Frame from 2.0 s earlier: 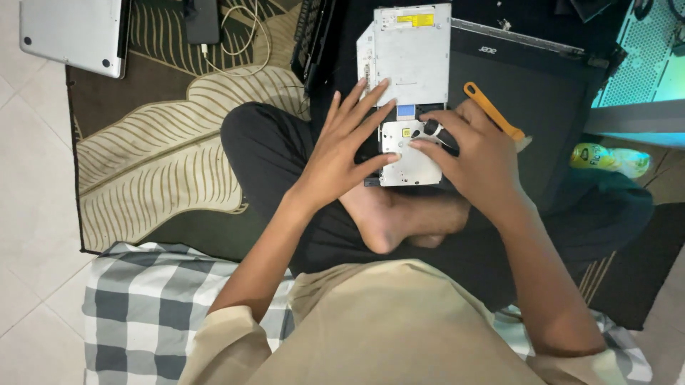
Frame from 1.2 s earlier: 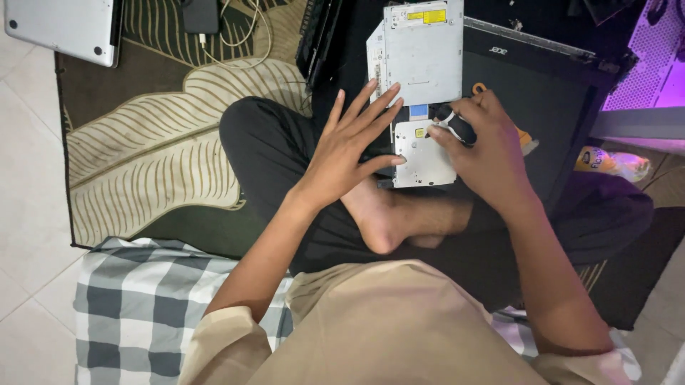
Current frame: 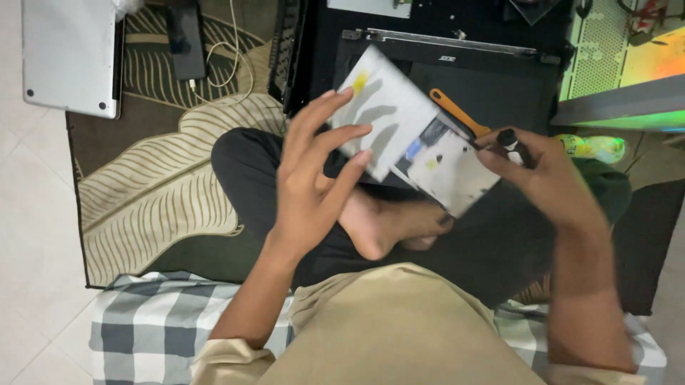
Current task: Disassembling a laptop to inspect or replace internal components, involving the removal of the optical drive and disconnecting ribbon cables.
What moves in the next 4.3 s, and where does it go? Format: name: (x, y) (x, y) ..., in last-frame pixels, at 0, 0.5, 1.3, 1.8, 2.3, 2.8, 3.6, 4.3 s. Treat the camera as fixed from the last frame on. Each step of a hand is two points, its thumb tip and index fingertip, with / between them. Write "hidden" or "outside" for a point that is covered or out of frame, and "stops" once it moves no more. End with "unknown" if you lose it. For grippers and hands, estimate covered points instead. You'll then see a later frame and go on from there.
silver optical drive: (407, 128) (384, 255) (423, 239) (433, 237) (437, 236) (432, 236) (393, 191) (394, 148)
perforated metal cover plate: (452, 173) (451, 224) (436, 190) (441, 189) (441, 182) (455, 182) (495, 168) (481, 184)
black and white screwdriver: (515, 150) (474, 172) (474, 179) (459, 214) (442, 218) (477, 213) (567, 179) (542, 192)
left hand: (368, 154)/(370, 127) (413, 188)/(453, 203) (426, 195)/(429, 143) (434, 204)/(426, 143) (431, 217)/(427, 145) (414, 210)/(446, 171) (342, 144)/(346, 150) (378, 114)/(368, 102)
right hand: (479, 159)/(474, 147) (446, 200)/(435, 201) (432, 189)/(439, 154) (448, 209)/(444, 173) (445, 212)/(445, 184) (470, 212)/(477, 170) (537, 165)/(540, 145) (515, 184)/(515, 167)

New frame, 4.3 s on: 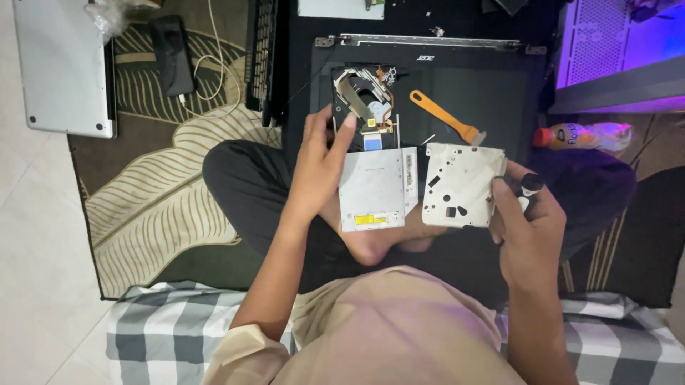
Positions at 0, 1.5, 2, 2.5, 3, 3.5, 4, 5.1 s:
perforated metal cover plate: (462, 186) (406, 228) (407, 228) (404, 223) (401, 218) (402, 220) (404, 218) (392, 229)
black and white screwdriver: (528, 191) (483, 230) (480, 225) (475, 215) (462, 210) (464, 206) (464, 207) (458, 212)
left hand: (349, 121)/(344, 107) (407, 232)/(414, 206) (411, 232)/(415, 205) (408, 222)/(415, 196) (405, 217)/(408, 195) (403, 215)/(407, 201) (405, 208)/(408, 206) (409, 213)/(410, 202)
right hand: (499, 184)/(500, 165) (456, 199)/(452, 201) (455, 194)/(449, 197) (449, 194)/(448, 193) (441, 189)/(438, 185) (442, 187)/(438, 190) (445, 183)/(444, 184) (423, 207)/(424, 201)

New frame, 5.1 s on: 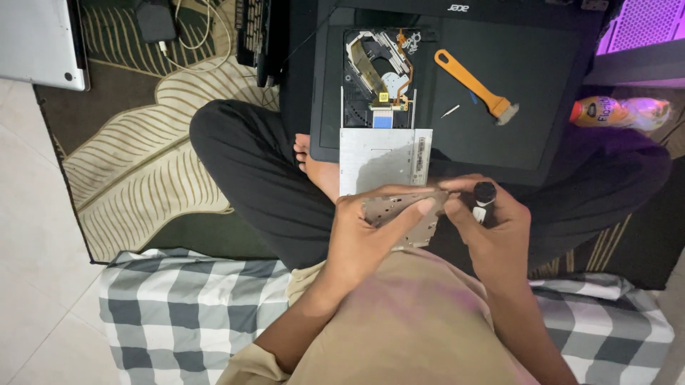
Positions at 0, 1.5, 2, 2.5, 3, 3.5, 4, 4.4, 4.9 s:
perforated metal cover plate: (406, 218) (399, 223) (417, 203) (529, 50) (513, 34) stops
black and white screwdriver: (483, 202) (483, 213) (485, 201) (589, 80) (545, 84) (488, 54) (469, 78) (458, 83) (456, 87)
left hand: (429, 204)/(431, 191) (424, 205)/(426, 197) (404, 186)/(407, 162) (397, 94)/(388, 49) (392, 85)/(387, 46) (399, 93)/(390, 42) stops
right hand: (442, 194)/(443, 187) (441, 203)/(441, 195) (451, 193)/(461, 192) (552, 69)/(570, 66) (535, 100)/(534, 66) (462, 75)/(543, 21) (442, 86)/(514, 61) (437, 86)/(491, 70) (432, 90)/(490, 76)

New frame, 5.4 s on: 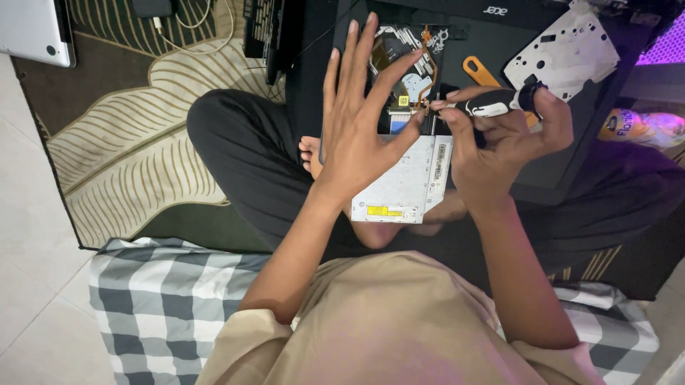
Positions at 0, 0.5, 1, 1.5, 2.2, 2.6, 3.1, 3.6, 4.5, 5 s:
black and white screwdriver: (489, 104) (488, 103) (489, 104) (501, 99) (556, 73) (528, 88) (485, 90) (475, 91) (455, 98) (450, 96)
left hand: (424, 106)/(419, 52) (424, 107)/(420, 51) (425, 106)/(419, 54) (422, 102)/(420, 50) (425, 106)/(418, 54) (412, 100)/(412, 51) stops
right hand: (456, 104)/(534, 97) (455, 104)/(532, 98) (455, 105)/(527, 99) (470, 99)/(549, 94) (505, 72)/(654, 30) (485, 92)/(590, 75) (457, 100)/(527, 80) (451, 99)/(517, 80) (445, 104)/(482, 93) (427, 103)/(484, 81)

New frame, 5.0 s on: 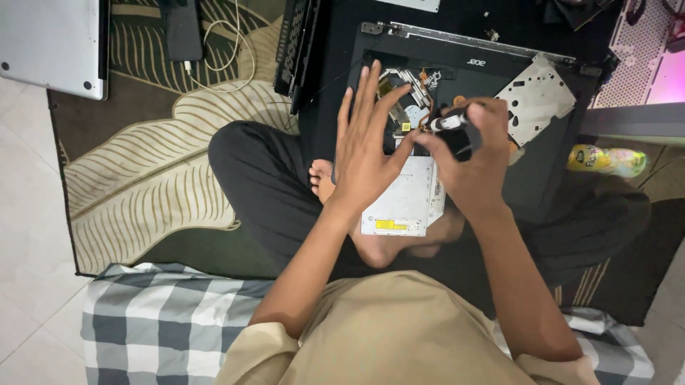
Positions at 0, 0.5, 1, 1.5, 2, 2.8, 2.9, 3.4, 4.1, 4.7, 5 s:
black and white screwdriver: (447, 121) (453, 120) (456, 120) (460, 120) (478, 114) (474, 127) (472, 128) (453, 132) (454, 133) (455, 131) (459, 131)
left hand: (416, 127)/(411, 88) (417, 127)/(411, 88) (417, 128)/(411, 89) (418, 121)/(415, 82) (423, 118)/(425, 81) stops
right hand: (428, 129)/(474, 107) (429, 131)/(475, 107) (432, 132)/(482, 105) (436, 135)/(486, 110) (453, 127)/(512, 100) (452, 136)/(507, 116) (449, 137)/(500, 118) (447, 143)/(479, 125) (443, 137)/(444, 133) (447, 140)/(479, 120) (447, 139)/(491, 120)

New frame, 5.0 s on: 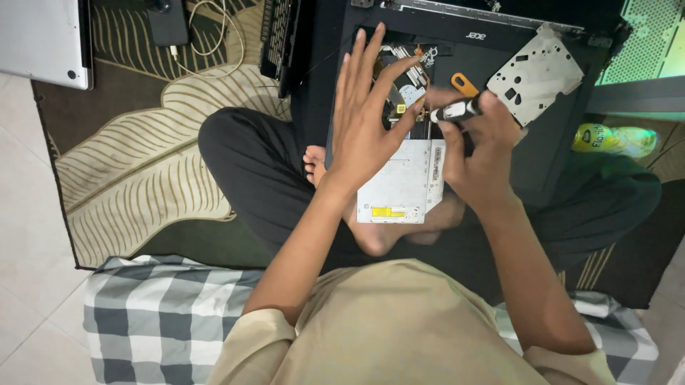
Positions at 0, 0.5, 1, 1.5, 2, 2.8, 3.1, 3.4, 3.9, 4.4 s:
black and white screwdriver: (456, 110) (458, 114) (456, 113) (455, 112) (451, 113) (534, 103) (515, 166) (508, 184) (433, 145) (429, 138)
left hand: (420, 98)/(420, 57) (398, 92)/(400, 51) (386, 114)/(386, 70) (384, 115)/(385, 69) (383, 115)/(385, 69) (373, 110)/(383, 77) (374, 112)/(379, 88) (382, 115)/(384, 92) (382, 113)/(386, 82) (379, 109)/(380, 73)
right hand: (444, 120)/(490, 97) (448, 123)/(487, 108) (445, 125)/(479, 106) (442, 126)/(478, 106) (442, 121)/(470, 105) (496, 108)/(585, 81) (511, 160)/(537, 122) (484, 178)/(502, 156) (428, 149)/(426, 115) (433, 148)/(411, 117)

